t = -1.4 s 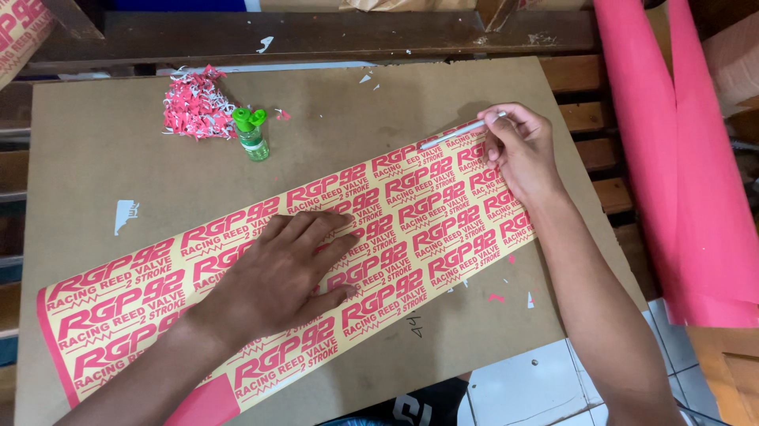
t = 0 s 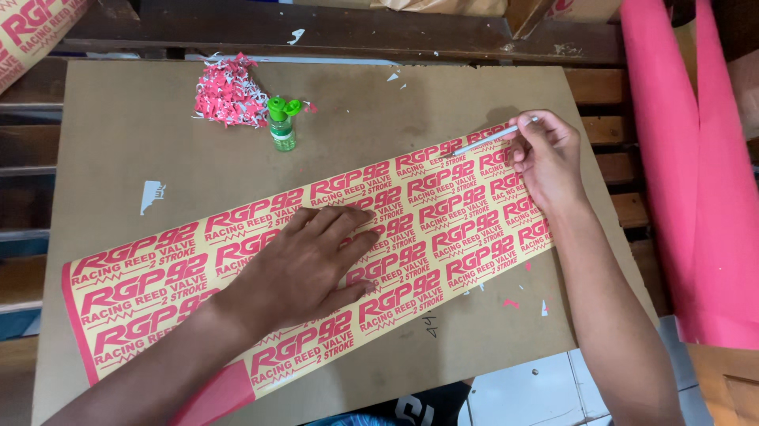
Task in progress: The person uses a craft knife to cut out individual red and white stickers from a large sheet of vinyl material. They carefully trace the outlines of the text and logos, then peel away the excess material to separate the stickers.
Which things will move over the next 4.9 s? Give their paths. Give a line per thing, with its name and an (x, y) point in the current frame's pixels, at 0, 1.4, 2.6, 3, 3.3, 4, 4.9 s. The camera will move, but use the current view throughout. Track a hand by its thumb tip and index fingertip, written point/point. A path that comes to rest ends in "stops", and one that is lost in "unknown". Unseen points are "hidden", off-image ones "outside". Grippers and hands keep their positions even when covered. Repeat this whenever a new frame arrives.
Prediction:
silver craft knife: (486, 140) (516, 172) (449, 177) (445, 189) (448, 198) (452, 202) (507, 152)
red and yellow vinyl sticker sheet: (332, 256) (340, 246) (347, 249) (345, 250) (344, 248) (345, 249) (339, 262)
left hand: (376, 283)/(373, 239) (311, 243)/(293, 211) (306, 241)/(299, 201) (305, 240)/(301, 198) (308, 243)/(299, 199) (309, 241)/(299, 199) (318, 238)/(326, 229)
right hand: (517, 119)/(514, 126) (524, 119)/(524, 140) (470, 158)/(475, 147) (463, 168)/(463, 148) (463, 172)/(460, 154) (465, 175)/(461, 159) (490, 149)/(497, 131)

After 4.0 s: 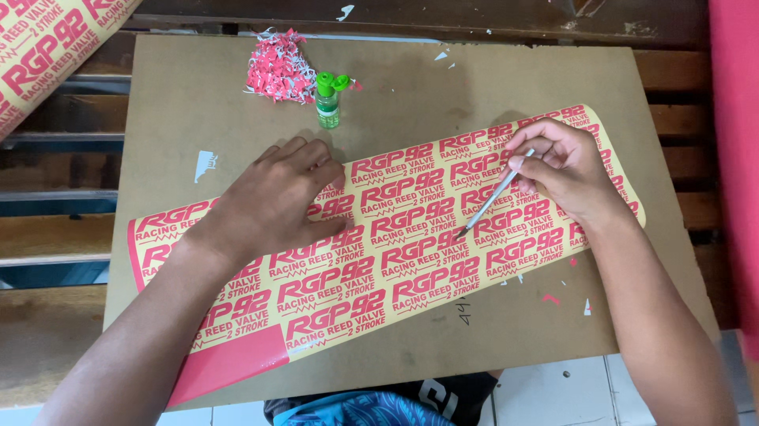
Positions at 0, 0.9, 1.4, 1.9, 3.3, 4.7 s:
silver craft knife: (496, 193) (564, 141) (502, 177) (501, 187) (502, 191) (538, 151)
red and yellow vinyl sticker sheet: (381, 233) (375, 245) (373, 238) (368, 235) (374, 236) (400, 230)
left hand: (348, 222)/(341, 180) (357, 219)/(366, 211) (405, 252)/(408, 234) (415, 266)/(421, 245) (415, 269)/(425, 242) (248, 104)/(255, 130)
right hand: (512, 165)/(509, 148) (544, 138)/(554, 118) (464, 200)/(470, 191) (457, 219)/(469, 214) (460, 228)/(469, 217) (497, 166)/(507, 161)

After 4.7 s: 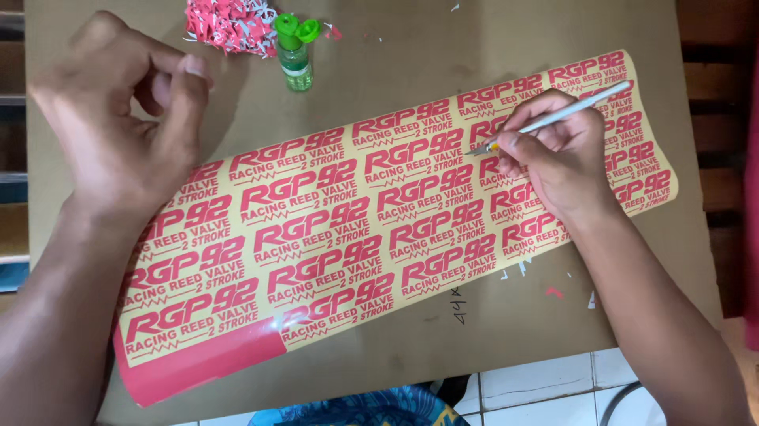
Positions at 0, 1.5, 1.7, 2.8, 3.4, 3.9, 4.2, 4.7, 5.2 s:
silver craft knife: (550, 118) (494, 189) (497, 191) (495, 192) (507, 206) (493, 217) (636, 86) (644, 61) (628, 62)
red and yellow vinyl sticker sheet: (385, 211) (373, 212) (372, 213) (372, 214) (373, 209) (377, 209) (381, 214) (371, 217) (371, 220)
left hand: (180, 58)/(194, 95) (403, 277)/(404, 256) (404, 275)/(404, 254) (402, 283)/(414, 249) (419, 264)/(406, 243) (409, 255)/(396, 257) (305, 155)/(307, 164) (166, 44)/(163, 47) (156, 42)/(159, 13)
right hand: (500, 136)/(511, 129) (448, 228)/(459, 219) (451, 230)/(456, 223) (451, 231)/(455, 223) (455, 241)/(456, 230) (441, 252)/(441, 235) (577, 94)/(591, 89) (591, 63)/(603, 65) (582, 66)/(593, 68)

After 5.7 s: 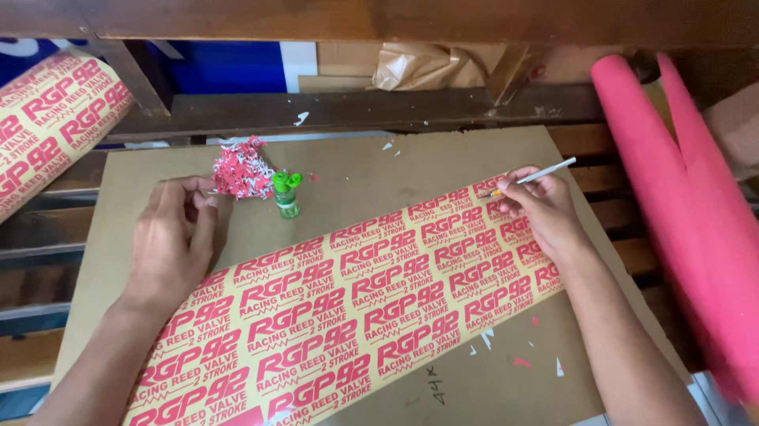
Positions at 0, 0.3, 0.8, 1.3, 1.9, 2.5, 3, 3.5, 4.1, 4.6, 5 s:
silver craft knife: (529, 178) (528, 176) (532, 174) (571, 165) (594, 171) (551, 197) (554, 198) (544, 198) (545, 195) (555, 190) (602, 183)
red and yellow vinyl sticker sheet: (344, 305) (344, 302) (351, 289) (339, 311) (342, 309) (342, 289) (340, 290) (338, 293) (343, 293) stops
left hand: (205, 203)/(207, 188) (209, 203)/(210, 198) (216, 203)/(215, 200) (206, 205)/(208, 195) (276, 256)/(261, 233) (343, 340)/(344, 274) (337, 333)/(343, 266) (338, 331)/(341, 266) (349, 339)/(339, 261) (353, 336)/(351, 279) (366, 352)/(353, 288)
right hand: (499, 184)/(505, 186) (497, 185)/(503, 185) (503, 182)/(507, 184) (539, 163)/(547, 166) (564, 164)/(562, 168) (516, 195)/(521, 185) (510, 208)/(520, 185) (502, 200)/(517, 184) (507, 197)/(518, 184) (524, 183)/(527, 174) (595, 156)/(578, 143)

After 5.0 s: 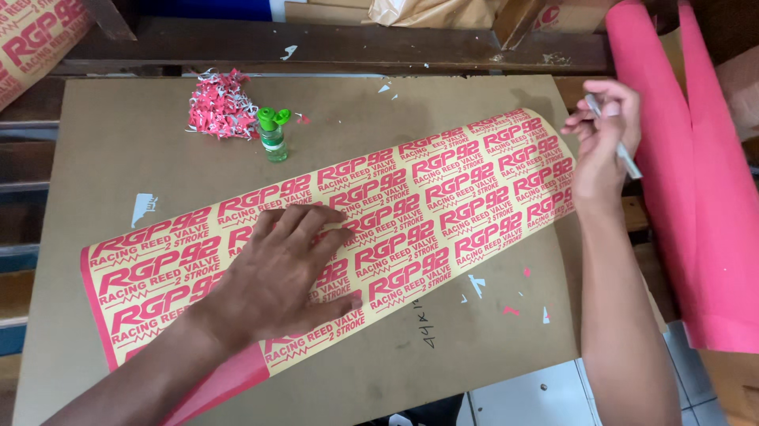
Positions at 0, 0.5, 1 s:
silver craft knife: (612, 135) (483, 212) (444, 254)
red and yellow vinyl sticker sheet: (336, 248) (345, 255) (350, 256)
left hand: (360, 301)/(347, 239) (362, 307)/(384, 291) (361, 305)/(376, 296)
right hand: (610, 104)/(592, 90) (434, 236)/(434, 233) (403, 293)/(413, 279)

